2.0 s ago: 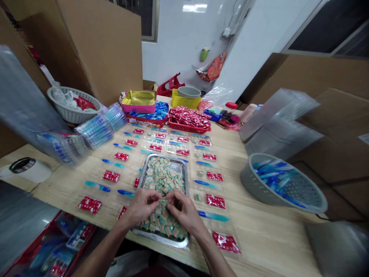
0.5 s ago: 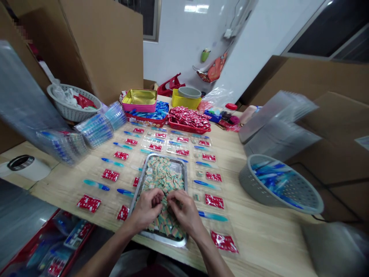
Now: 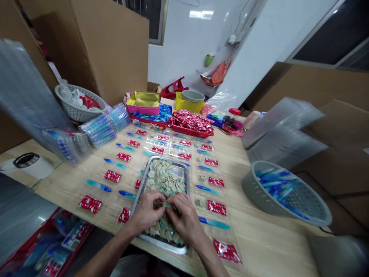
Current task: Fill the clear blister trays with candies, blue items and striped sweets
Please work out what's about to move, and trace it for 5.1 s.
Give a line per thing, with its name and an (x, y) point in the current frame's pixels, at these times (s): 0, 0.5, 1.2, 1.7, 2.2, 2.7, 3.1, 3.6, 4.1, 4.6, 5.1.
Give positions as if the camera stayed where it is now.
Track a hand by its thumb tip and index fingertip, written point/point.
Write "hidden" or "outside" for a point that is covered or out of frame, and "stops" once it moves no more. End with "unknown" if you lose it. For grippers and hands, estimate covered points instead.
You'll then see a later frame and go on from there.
small stack of green-striped sweets: (166, 205) (155, 179) (149, 144) (150, 144) hidden hidden hidden hidden hidden hidden hidden
small stack of green-striped sweets: hidden hidden hidden hidden hidden hidden hidden (166, 195) (165, 199) (168, 204) (169, 204)
left hand: (162, 210)/(167, 207) (155, 189)/(154, 180) (144, 186)/(145, 188) (144, 188)/(145, 190) (143, 193)/(145, 195) (151, 209)/(156, 208) (148, 206)/(149, 207) (164, 198)/(164, 196) (160, 206)/(165, 200) (164, 210)/(170, 205) (163, 210)/(168, 212)
right hand: (170, 208)/(166, 208) (160, 181)/(158, 180) (146, 147)/(148, 148) (150, 146)/(149, 148) (152, 152)/(150, 152) (163, 206)/(157, 210) (168, 205)/(163, 210) (169, 197)/(171, 195) (176, 198)/(175, 200) (175, 208)/(170, 208) (175, 213)/(168, 204)

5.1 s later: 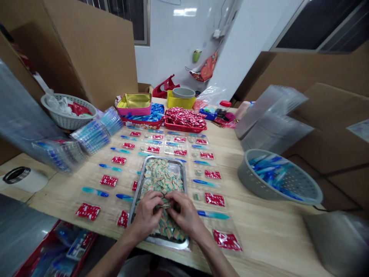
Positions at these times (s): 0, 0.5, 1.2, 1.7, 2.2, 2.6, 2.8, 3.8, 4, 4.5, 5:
small stack of green-striped sweets: (165, 202) (165, 200) (164, 201) (164, 206) (164, 205) (162, 206) (168, 201) (170, 205) (167, 203) (154, 190) (142, 159)
left hand: (160, 208)/(165, 209) (159, 205)/(163, 201) (159, 208)/(165, 201) (159, 214)/(164, 211) (158, 213)/(163, 213) (157, 213)/(161, 212) (161, 211)/(165, 209) (163, 208)/(168, 209) (163, 207)/(168, 208) (146, 193)/(148, 191) (131, 186)/(133, 183)
right hand: (172, 209)/(164, 201) (167, 203)/(168, 204) (169, 204)/(167, 203) (168, 209)/(162, 205) (170, 205)/(167, 206) (166, 202)/(163, 205) (173, 202)/(170, 204) (170, 209)/(168, 203) (171, 205)/(167, 206) (150, 188)/(148, 191) (138, 159)/(135, 161)

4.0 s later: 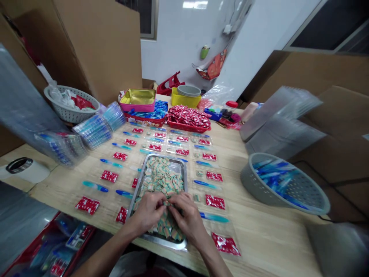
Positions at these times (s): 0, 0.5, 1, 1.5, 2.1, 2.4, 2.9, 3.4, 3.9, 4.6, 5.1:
small stack of green-striped sweets: (167, 202) (149, 187) (139, 156) (139, 161) stops
left hand: (163, 207)/(168, 208) (146, 191)/(149, 189) (131, 183)/(134, 180) (134, 177)/(141, 166) (135, 175)/(140, 169) (133, 170)/(138, 165) (151, 192)/(149, 196) (152, 207)/(154, 208) (154, 214)/(158, 217) (150, 210)/(153, 212) (158, 199)/(156, 197)
right hand: (171, 206)/(168, 206) (151, 187)/(148, 189) (140, 157)/(137, 158) (138, 160)/(136, 162) (139, 160)/(138, 162) (147, 153)/(142, 154) (167, 197)/(163, 195) (169, 209)/(164, 210) (172, 213)/(166, 217) (170, 212)/(167, 217) (161, 207)/(163, 207)

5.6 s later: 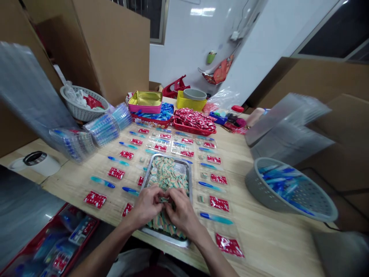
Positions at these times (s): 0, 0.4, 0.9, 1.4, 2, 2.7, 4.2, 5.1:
small stack of green-striped sweets: (164, 199) (160, 199) (161, 202) (162, 202) (154, 197) (132, 182) stops
left hand: (158, 204)/(164, 201) (155, 206)/(161, 201) (155, 206)/(161, 204) (159, 207)/(161, 208) (153, 204)/(156, 204) (130, 195)/(133, 190) (155, 211)/(157, 213) (159, 201)/(159, 203)
right hand: (168, 202)/(164, 202) (166, 203)/(160, 201) (166, 205)/(158, 202) (168, 205)/(162, 203) (158, 199)/(157, 205) (134, 176)/(132, 177) (169, 213)/(168, 220) (168, 206)/(164, 202)

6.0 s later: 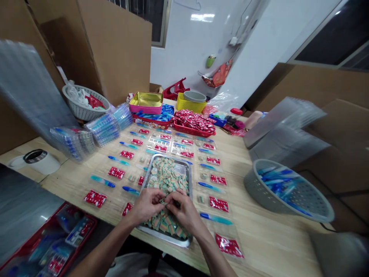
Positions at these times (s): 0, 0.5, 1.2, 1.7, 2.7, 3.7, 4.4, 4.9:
small stack of green-striped sweets: (164, 200) (164, 200) (163, 200) (172, 188) (180, 190) (180, 187) (147, 193) (114, 204)
left hand: (163, 205)/(168, 202) (161, 202)/(162, 202) (160, 206)/(163, 204) (167, 191)/(169, 189) (175, 192)/(180, 190) (174, 191)/(183, 185) (150, 204)/(151, 188) (109, 228)/(114, 221)
right hand: (169, 204)/(166, 205) (173, 207)/(166, 204) (166, 204)/(166, 208) (176, 196)/(175, 184) (184, 193)/(179, 188) (183, 188)/(179, 188) (152, 194)/(151, 198) (119, 199)/(117, 202)

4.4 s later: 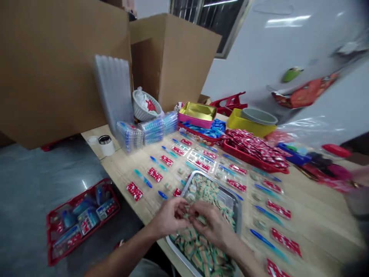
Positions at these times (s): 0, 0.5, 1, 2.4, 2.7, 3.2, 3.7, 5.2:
small stack of green-striped sweets: (188, 212) (151, 205) (144, 207) hidden (154, 208) (154, 208) (154, 208) hidden
small stack of green-striped sweets: hidden hidden hidden hidden hidden (223, 218) (213, 215) (193, 203)
left hand: (187, 225)/(190, 207) (142, 226)/(148, 222) (143, 226)/(150, 224) (155, 216)/(157, 213) (203, 218)/(213, 219) (218, 219)/(222, 219) (212, 219)/(210, 212) (198, 201)/(192, 198)
right hand: (193, 215)/(191, 219) (155, 202)/(152, 203) (151, 205)/(149, 209) (221, 233)/(214, 223) (221, 232)/(215, 225) (227, 222)/(221, 221) (218, 221)/(215, 215) (211, 220)/(209, 209)

